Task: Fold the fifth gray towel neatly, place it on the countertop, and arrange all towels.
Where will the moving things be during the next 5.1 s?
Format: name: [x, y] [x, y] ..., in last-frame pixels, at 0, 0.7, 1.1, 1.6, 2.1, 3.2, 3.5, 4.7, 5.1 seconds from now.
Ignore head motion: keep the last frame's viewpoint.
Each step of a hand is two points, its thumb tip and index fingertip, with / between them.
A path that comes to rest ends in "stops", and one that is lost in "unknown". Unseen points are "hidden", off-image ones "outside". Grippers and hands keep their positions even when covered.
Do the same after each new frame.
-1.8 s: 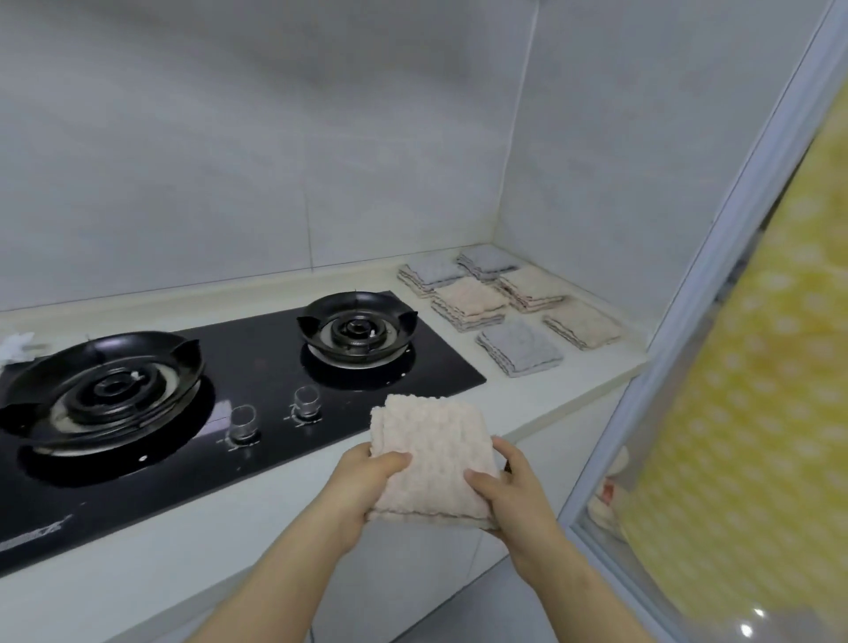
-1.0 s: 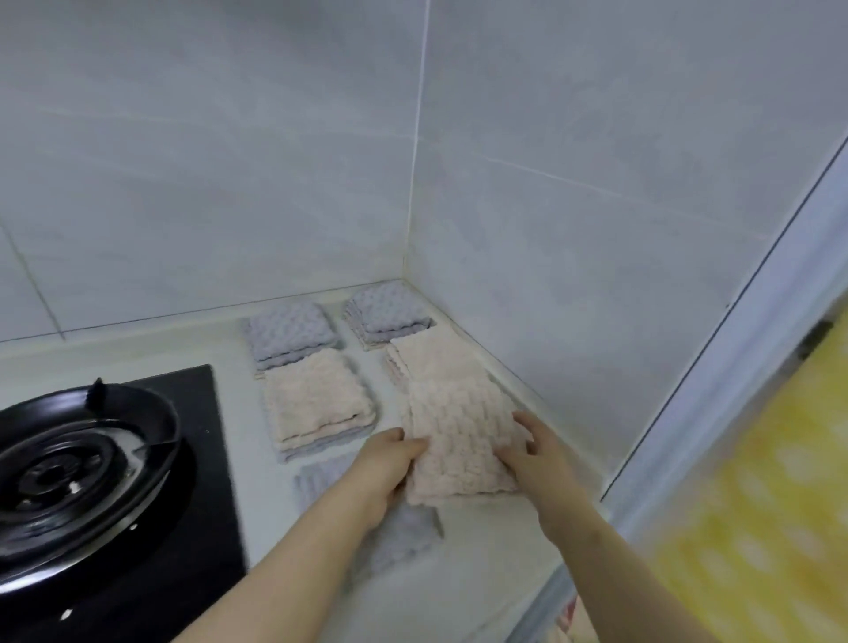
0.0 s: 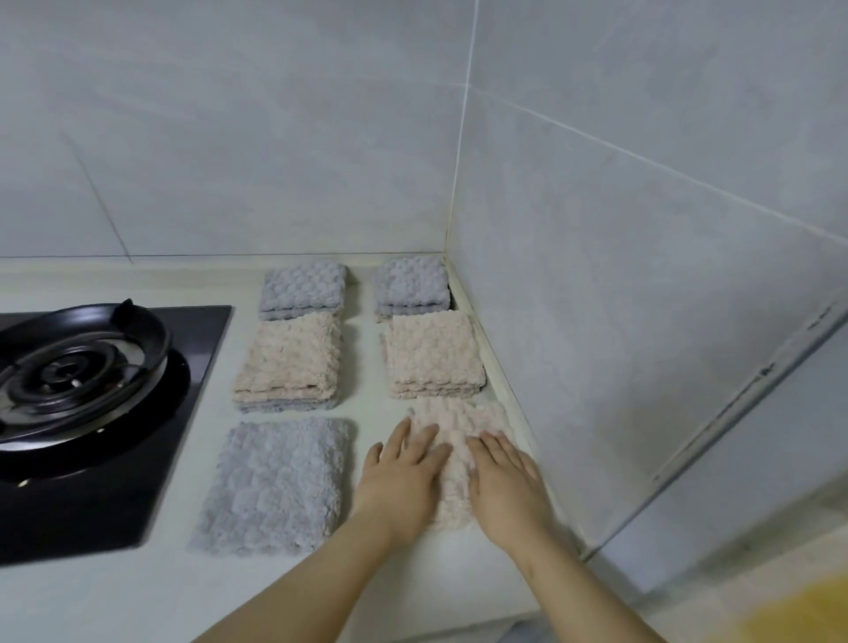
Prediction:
beige towel: [453, 457] [341, 477] hidden hidden hidden hidden hidden hidden hidden
left hand: [434, 467]/[450, 427] outside unknown
right hand: [476, 467]/[465, 434] outside outside outside outside unknown

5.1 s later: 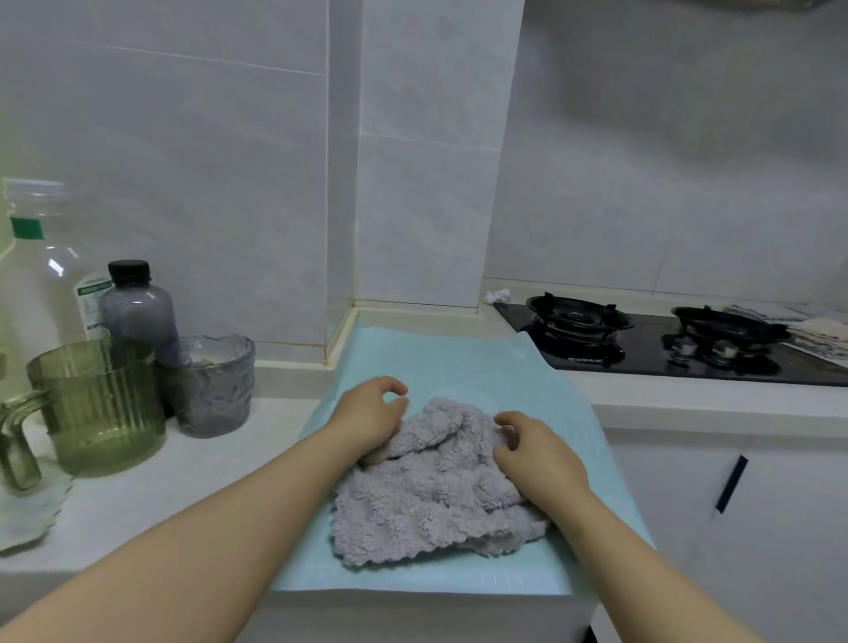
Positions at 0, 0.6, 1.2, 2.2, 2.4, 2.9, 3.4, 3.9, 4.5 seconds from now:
gray towel: [437, 484] [440, 481] [442, 465] [441, 444] [442, 439] [442, 432] [444, 426] [448, 423] [456, 443]
left hand: [407, 394]/[409, 388] [406, 366]/[393, 375] [410, 379]/[401, 361] [399, 443]/[405, 445] [416, 500]/[420, 471] [384, 484]/[397, 478] [421, 472]/[409, 450] [385, 465]/[397, 442] [344, 494]/[369, 483]
right hand: [500, 441]/[492, 410] [518, 406]/[511, 411] [502, 374]/[507, 358] [553, 457]/[540, 450] [529, 488]/[522, 471] [549, 467]/[538, 466] [556, 463]/[542, 447] [573, 452]/[559, 449] [594, 489]/[588, 499]

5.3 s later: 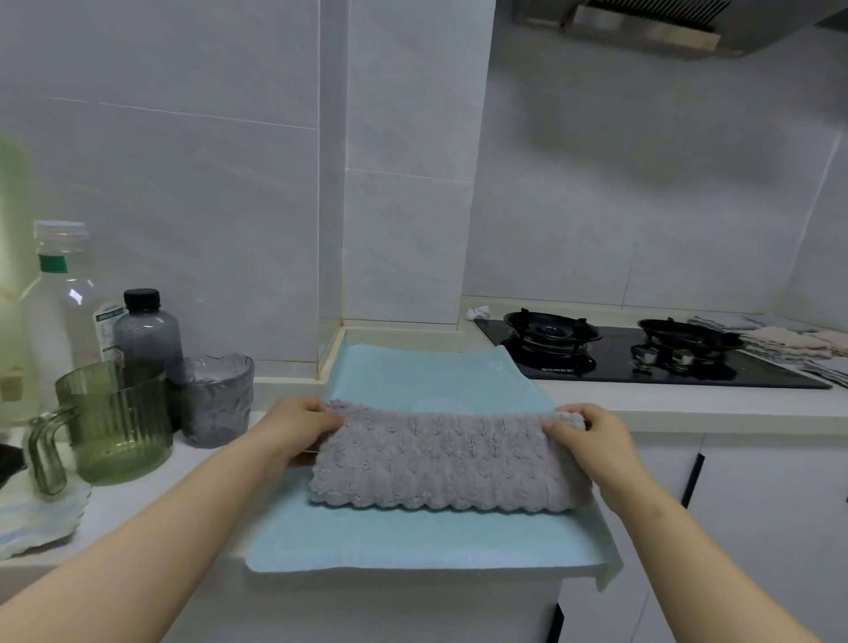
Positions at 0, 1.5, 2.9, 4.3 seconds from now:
gray towel: [448, 459] [432, 426] [443, 418] [397, 421]
left hand: [340, 422]/[342, 427] [359, 371]/[363, 375] [434, 424]/[433, 399] [387, 392]/[382, 381]
right hand: [545, 420]/[549, 417] [510, 382]/[502, 384] [515, 392]/[514, 372] [405, 384]/[403, 381]

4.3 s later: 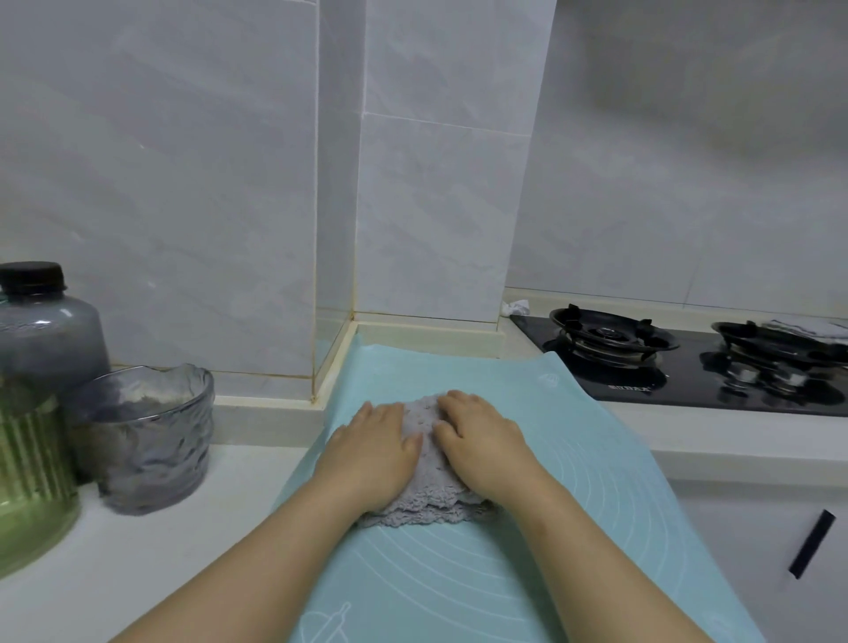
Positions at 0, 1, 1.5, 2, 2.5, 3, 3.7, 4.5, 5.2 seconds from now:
gray towel: [424, 464] [414, 460] [423, 428] [423, 439] [460, 521] [446, 560] outside outside outside
left hand: [412, 422]/[403, 403] [409, 445]/[371, 410] [421, 416]/[365, 349] [395, 434]/[406, 422] [452, 639]/[431, 518] [436, 616]/[448, 583] outside/[541, 536] outside outside
right hand: [438, 414]/[433, 405] [442, 439]/[467, 446] [442, 419]/[458, 398] [458, 439]/[464, 387] [570, 612]/[574, 508] [573, 608]/[547, 527] [628, 632]/[625, 552] outside outside

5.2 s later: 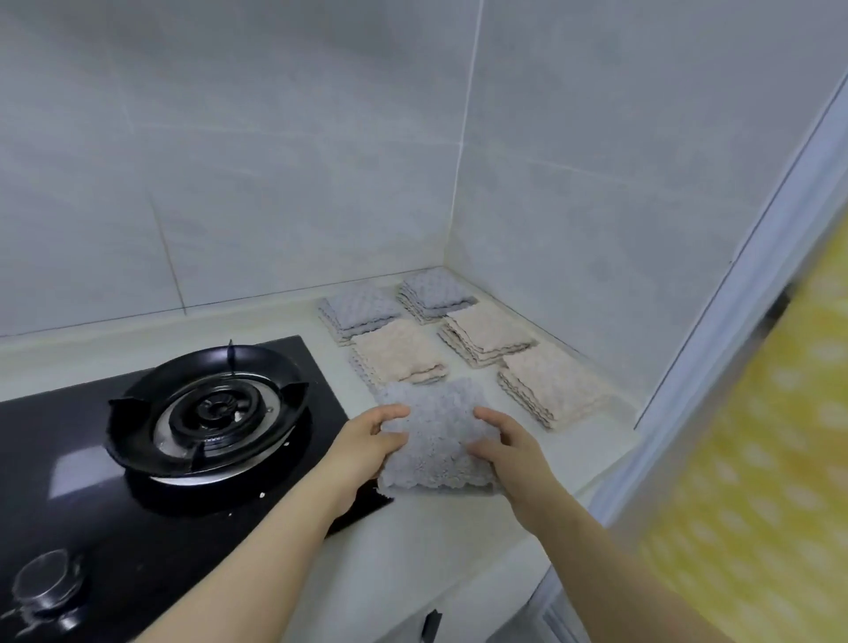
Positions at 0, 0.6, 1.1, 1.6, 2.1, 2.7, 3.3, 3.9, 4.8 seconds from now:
gray folded towel stack: [359, 310] [359, 310] [359, 310] [359, 310] [359, 310] [359, 310] [366, 309] [391, 302] [395, 300]
beige and gray towel stack: [398, 354] [398, 354] [398, 354] [398, 354] [398, 354] [398, 354] [398, 354] [398, 354] [415, 350]
left hand: [404, 434]/[412, 410] [435, 432]/[434, 408] [442, 402]/[421, 392] [461, 416]/[431, 403] [405, 351]/[406, 343] [376, 307]/[367, 304] [354, 315]/[323, 314] [385, 305]/[349, 298] [408, 360]/[374, 345]
right hand: [467, 441]/[469, 411] [490, 422]/[479, 395] [488, 396]/[469, 369] [467, 417]/[453, 392] [457, 354]/[450, 357] [445, 309]/[440, 301] [432, 296]/[428, 289] [437, 291]/[432, 283] [484, 320]/[476, 309]

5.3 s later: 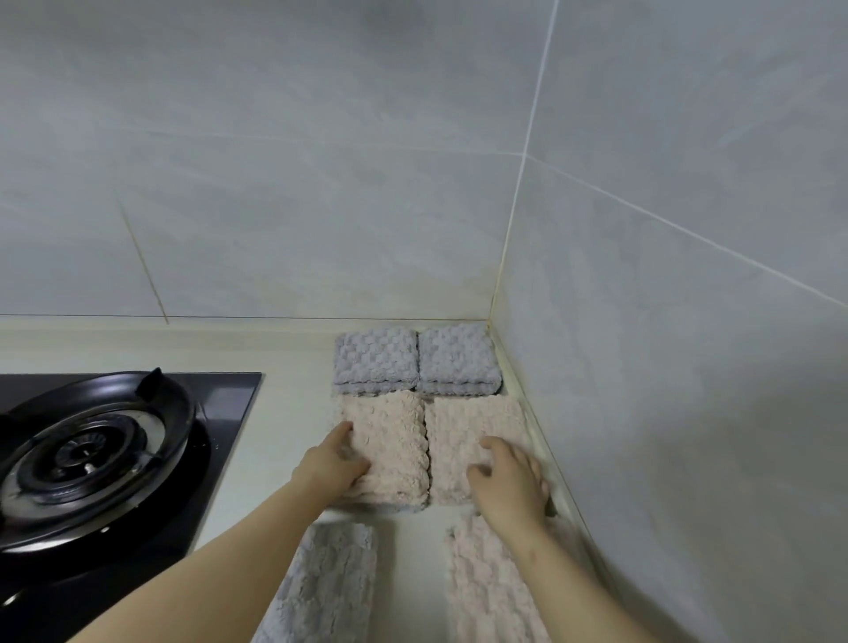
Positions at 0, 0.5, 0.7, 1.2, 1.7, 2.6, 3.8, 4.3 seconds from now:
beige towel: [493, 583] [493, 583] [520, 577] [519, 578] [516, 582] [494, 530] stops
gray towel: [322, 583] [322, 583] [306, 599] [368, 595] [380, 625] [374, 548] [389, 530] [357, 522]
beige and gray towel stack: [382, 447] [373, 452] [373, 452] [373, 452] [373, 452] [373, 452] [382, 415] [382, 417]
left hand: [366, 462]/[348, 423] [282, 507]/[241, 455] [269, 578]/[232, 517] [330, 600]/[312, 553] outside/[411, 555] [433, 623]/[415, 515] [394, 455]/[376, 429] [445, 471]/[432, 435]
right hand: [480, 460]/[482, 430] [460, 500]/[463, 463] [463, 542]/[469, 500] [514, 632]/[513, 569] outside/[503, 571] [461, 575]/[464, 518] [472, 469]/[482, 433] [481, 482]/[482, 437]

